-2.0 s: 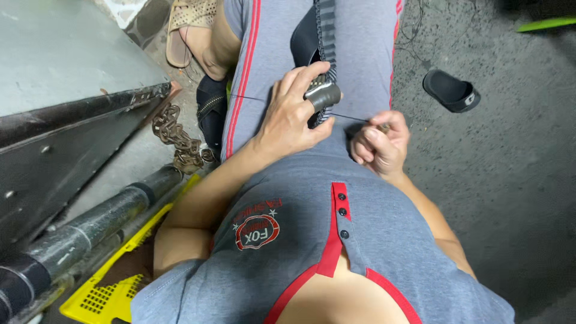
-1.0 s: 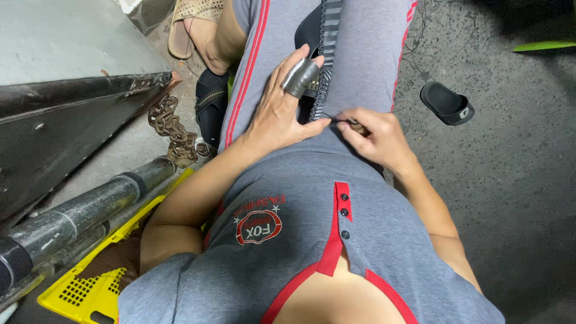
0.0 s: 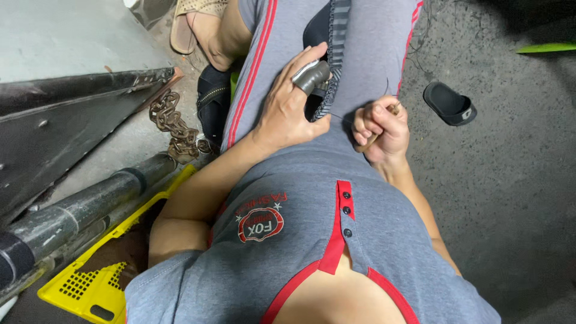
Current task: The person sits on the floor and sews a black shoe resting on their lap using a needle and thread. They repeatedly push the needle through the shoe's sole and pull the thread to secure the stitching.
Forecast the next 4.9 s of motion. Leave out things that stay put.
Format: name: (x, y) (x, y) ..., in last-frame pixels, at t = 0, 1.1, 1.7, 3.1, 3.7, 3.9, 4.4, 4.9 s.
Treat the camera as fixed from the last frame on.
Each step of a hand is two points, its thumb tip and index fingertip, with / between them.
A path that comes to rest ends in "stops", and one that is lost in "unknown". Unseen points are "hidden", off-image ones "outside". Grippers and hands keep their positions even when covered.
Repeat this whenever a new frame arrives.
dark slide sandal with ribbed sole: (328, 50) outside outside hidden hidden hidden hidden hidden
black slide sandal with white stitching: hidden hidden hidden (356, 70) (347, 56) stops
wooden-handled stitching awl: (382, 124) outside (509, 17) outside (393, 60) (375, 89) (369, 78) (374, 76)
left hand: (326, 112)/(327, 72) (357, 60)/(330, 77) (364, 45)/outside (203, 145)/(209, 121) (365, 33)/outside (368, 32)/outside (371, 30)/outside (378, 31)/outside
right hand: (375, 109)/(379, 118) outside outside (363, 26)/(356, 11) (393, 57)/(398, 23) (366, 98)/(367, 66) (365, 92)/(362, 59) (377, 90)/(366, 57)

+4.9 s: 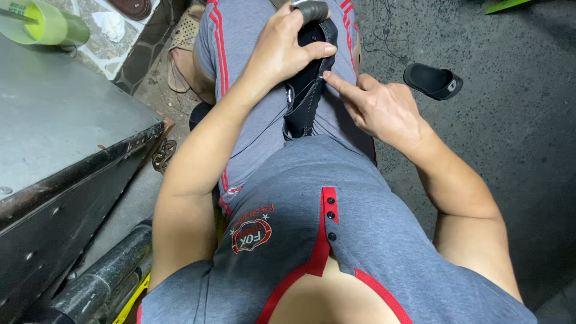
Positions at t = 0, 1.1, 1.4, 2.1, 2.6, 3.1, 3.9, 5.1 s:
wooden-handled stitching awl: (340, 88) (333, 86) (331, 87) (330, 89) (367, 97) (363, 105) (326, 111) (350, 86)
black sewing thread: (268, 129) (297, 97) (306, 88) (305, 78) (331, 87) (326, 92) (305, 91) (334, 74)
left hand: (332, 49)/(327, 16) (316, 102)/(304, 87) (305, 100)/(295, 99) (297, 80)/(299, 66) (309, 81)/(314, 60) (299, 96)/(289, 99) (304, 90)/(308, 95) (273, 89)/(253, 76)
right hand: (346, 99)/(328, 74) (334, 94)/(323, 79) (333, 95)/(321, 79) (333, 96)/(322, 77) (377, 110)/(352, 87) (339, 110)/(341, 96) (325, 119)/(321, 106) (331, 85)/(338, 87)

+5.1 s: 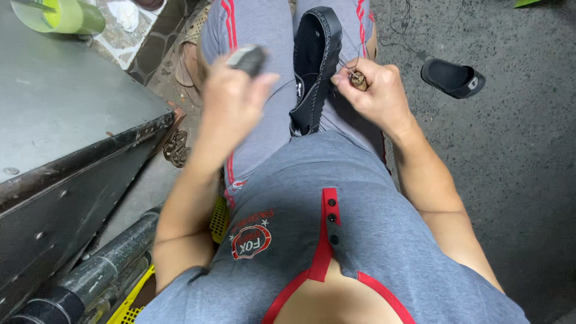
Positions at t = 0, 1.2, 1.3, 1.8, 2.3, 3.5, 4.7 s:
wooden-handled stitching awl: (356, 78) (368, 88) (369, 94) (378, 81) (351, 87) (337, 70) (352, 76)
black sewing thread: (340, 65) (354, 72) (351, 78) (283, 70) (312, 75) (307, 61) (325, 66)
left hand: (276, 80)/(256, 66) outside/(300, 9) (329, 94)/(345, 70) (115, 12)/(109, 12) (331, 61)/(343, 7) (295, 76)/(294, 70) (318, 67)/(318, 46)
right hand: (337, 77)/(344, 79) (336, 90)/(342, 95) (335, 100)/(340, 101) (375, 93)/(376, 64) (358, 98)/(342, 73) (340, 75)/(326, 54) (358, 89)/(339, 62)

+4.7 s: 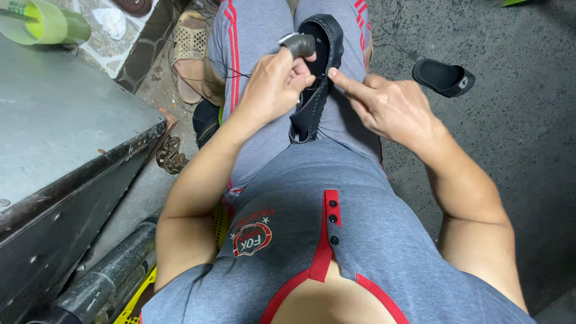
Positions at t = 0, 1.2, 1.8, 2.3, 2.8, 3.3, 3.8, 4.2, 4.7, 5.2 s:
wooden-handled stitching awl: (346, 86) (328, 102) (516, 82) (355, 78) (356, 76) (346, 87) (345, 85) (346, 80) (341, 79) (344, 83)
black sewing thread: (319, 76) (307, 87) (335, 86) (322, 80) (324, 78) (271, 67) (306, 77) (306, 77) (309, 75) (314, 72)
left hand: (311, 78)/(311, 58) (302, 88)/(307, 89) (298, 75)/(303, 55) (280, 42)/(294, 34) unknown
right hand: (352, 98)/(333, 72) (327, 110)/(325, 97) (551, 45)/(540, 41) (331, 80)/(340, 81) (326, 84)/(332, 87) (349, 98)/(337, 72) (353, 99)/(336, 70) (360, 97)/(337, 67) (342, 88)/(329, 72) (345, 91)/(333, 68)

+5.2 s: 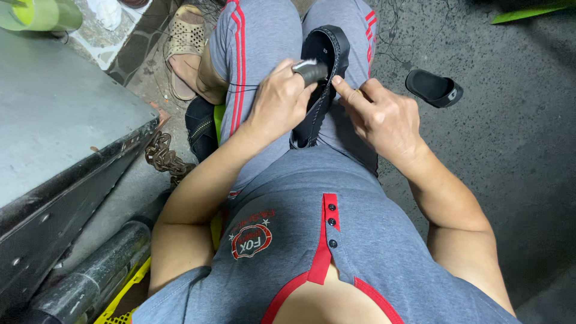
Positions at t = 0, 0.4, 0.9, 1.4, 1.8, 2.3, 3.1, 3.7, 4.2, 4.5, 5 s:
wooden-handled stitching awl: (347, 93) (390, 104) (371, 110) (371, 114) (387, 108) (352, 118) (423, 95) (362, 95) (364, 93) (383, 95) (348, 95)
black sewing thread: (319, 81) (350, 90) (339, 94) (341, 98) (348, 94) (323, 100) (354, 90) (331, 89) (329, 92) (318, 87) (286, 77)
left hand: (311, 82)/(315, 72) (322, 78)/(330, 56) (312, 101)/(307, 98) (318, 91)/(322, 86) (325, 80)/(322, 83) (316, 94)/(320, 93) (311, 87)/(310, 78) outside/(295, 18) unknown
right hand: (347, 101)/(337, 78) (398, 121)/(373, 94) (343, 106)/(345, 97) (345, 114)/(351, 114) (358, 108)/(364, 109) (346, 123)/(341, 103) (434, 83)/(447, 52) (336, 93)/(341, 99) (333, 95)/(339, 100) (364, 97)/(363, 74) (354, 103)/(341, 80)

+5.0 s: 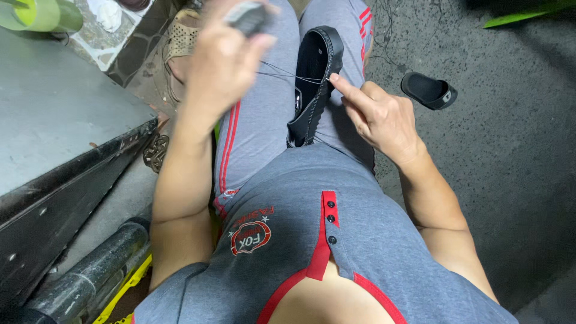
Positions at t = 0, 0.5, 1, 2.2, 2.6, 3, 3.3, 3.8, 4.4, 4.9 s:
wooden-handled stitching awl: (344, 92) (346, 87) (340, 85) (387, 98) (368, 100) (345, 117) (338, 99) (535, 84) (363, 80) (362, 75)
black sewing thread: (284, 74) (288, 73) (314, 75) (351, 86) (338, 87) (319, 106) (312, 90) (348, 76) (330, 79) (326, 80)
left hand: (267, 32)/(250, 43) (334, 58)/(336, 28) (316, 73)/(308, 49) (328, 70)/(332, 45) (307, 88)/(302, 89) (322, 92)/(318, 94) (308, 82)/(310, 90) (297, 76)/(299, 76) (305, 36)/(316, 33) outside
right hand: (350, 100)/(337, 77) (355, 102)/(337, 71) (338, 90)/(332, 68) (395, 112)/(370, 88) (344, 102)/(349, 90) (325, 110)/(325, 111) (339, 109)/(335, 93) (574, 50)/(567, 38) (335, 78)/(347, 86) (330, 81)/(336, 84)

